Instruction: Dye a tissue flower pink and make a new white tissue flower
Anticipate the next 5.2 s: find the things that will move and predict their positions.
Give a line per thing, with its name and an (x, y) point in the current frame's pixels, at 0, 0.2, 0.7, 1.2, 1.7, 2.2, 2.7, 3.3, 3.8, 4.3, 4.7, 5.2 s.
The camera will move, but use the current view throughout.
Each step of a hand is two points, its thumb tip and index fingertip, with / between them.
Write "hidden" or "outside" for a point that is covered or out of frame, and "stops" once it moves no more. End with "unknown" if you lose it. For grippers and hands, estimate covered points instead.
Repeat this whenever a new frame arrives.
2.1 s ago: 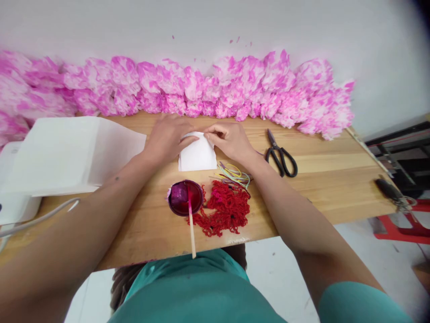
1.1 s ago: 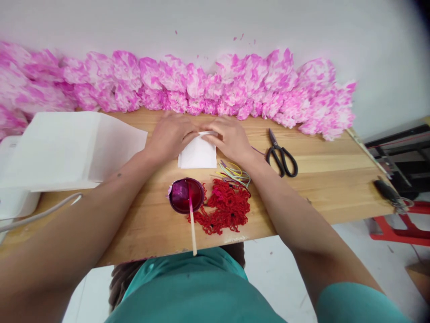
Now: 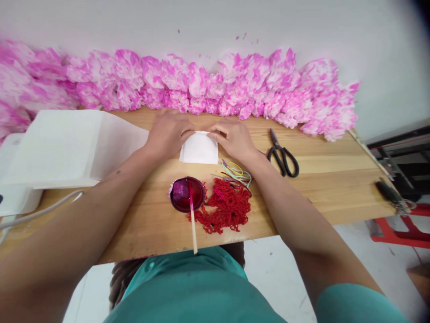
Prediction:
left hand: (195, 130)/(191, 137) (192, 130)/(189, 136) (191, 128)/(186, 134) (181, 128)/(181, 132) (182, 131)/(178, 138) (180, 131)/(177, 139) (179, 137)/(176, 144) (181, 134)/(177, 141) (181, 132)/(186, 132) (182, 133)/(189, 137) (193, 135)/(194, 130) (194, 136)/(193, 138)
right hand: (208, 134)/(205, 135) (211, 133)/(207, 134) (210, 132)/(207, 134) (209, 129)/(208, 133) (210, 130)/(207, 133) (212, 131)/(209, 134) (211, 133)/(209, 137) (212, 133)/(210, 136) (213, 129)/(208, 129) (207, 134)/(208, 132) (206, 135)/(203, 137) (200, 139)/(197, 136)

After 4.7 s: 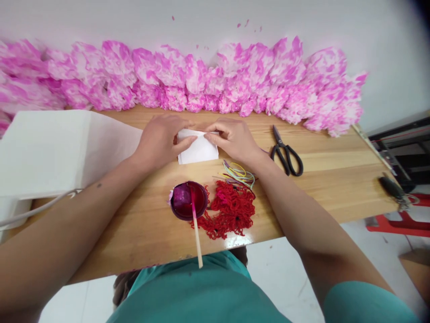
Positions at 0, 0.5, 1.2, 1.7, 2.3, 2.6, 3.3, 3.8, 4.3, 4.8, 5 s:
left hand: (192, 136)/(193, 129) (193, 136)/(192, 138) (191, 134)/(189, 138) (188, 128)/(184, 135) (194, 134)/(188, 140) (191, 133)/(186, 139) (182, 131)/(179, 141) (181, 133)/(177, 142) (179, 134)/(176, 146) (184, 134)/(179, 146) (182, 134)/(179, 143)
right hand: (206, 135)/(202, 137) (200, 140)/(196, 136) (209, 130)/(204, 120) (206, 132)/(205, 135) (204, 136)/(203, 137) (207, 134)/(203, 135) (205, 132)/(206, 138) stops

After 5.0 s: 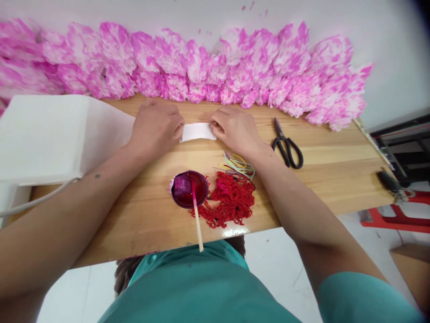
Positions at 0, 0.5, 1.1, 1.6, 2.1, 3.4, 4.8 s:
left hand: (183, 124)/(179, 134) (180, 123)/(188, 123) (183, 124)/(191, 127) (193, 127)/(193, 129) (190, 123)/(190, 129) (195, 132)/(195, 127) (192, 125)/(190, 129)
right hand: (207, 123)/(208, 128) (213, 120)/(208, 122) (203, 128)/(201, 121) (204, 124)/(200, 122) (206, 127)/(210, 120) (203, 129)/(194, 126) (206, 127)/(202, 128)

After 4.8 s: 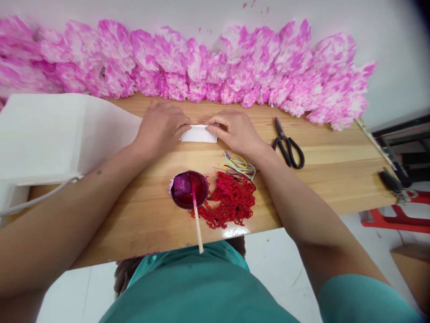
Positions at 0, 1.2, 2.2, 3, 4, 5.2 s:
white tissue paper: (198, 134) (198, 132) (198, 132) (198, 134) (199, 125) (197, 124)
left hand: (192, 124)/(190, 128) (182, 122)/(183, 131) (184, 126)/(187, 128) (178, 126)/(177, 139) (183, 126)/(184, 124) (194, 128)/(189, 122)
right hand: (206, 126)/(202, 128) (208, 126)/(206, 128) (211, 126)/(206, 126) (208, 124)/(208, 131) (214, 126)/(211, 124) (214, 124)/(208, 126)

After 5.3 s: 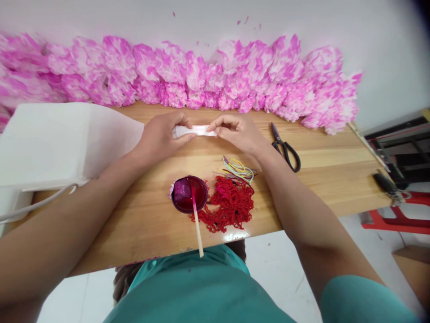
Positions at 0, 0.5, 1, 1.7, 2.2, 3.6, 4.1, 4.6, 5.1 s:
left hand: (193, 136)/(188, 130) (196, 134)/(192, 140) (197, 136)/(194, 140) (195, 137)/(194, 139) (193, 134)/(197, 122) (194, 133)/(189, 139) (194, 134)/(190, 139) (190, 128)/(186, 135) (184, 116)/(185, 117)
right hand: (213, 130)/(207, 132) (208, 126)/(201, 120) (198, 140)/(191, 132) (200, 140)/(197, 137) (205, 135)/(203, 136) (198, 137)/(197, 135) (208, 125)/(205, 120) (204, 129)/(204, 132) (208, 125)/(209, 128)

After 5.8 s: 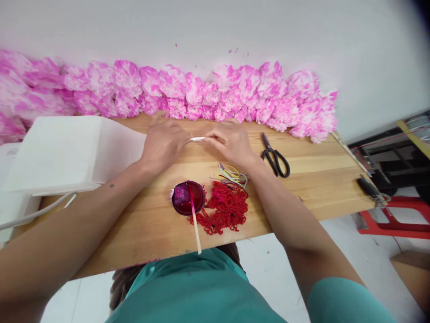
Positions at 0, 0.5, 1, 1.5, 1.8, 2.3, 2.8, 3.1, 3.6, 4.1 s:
white tissue paper: (197, 139) (200, 141) (202, 148) (202, 140) (201, 139) (200, 143) (202, 142) (199, 135) (199, 137) (200, 140)
right hand: (204, 137)/(205, 139) (210, 135)/(205, 134) (198, 144)/(200, 143) (210, 130)/(212, 136) (213, 130)/(211, 131) (203, 140)/(200, 138) (206, 134)/(205, 135) (218, 125)/(217, 127) (207, 137)/(202, 136) (201, 137)/(198, 138)

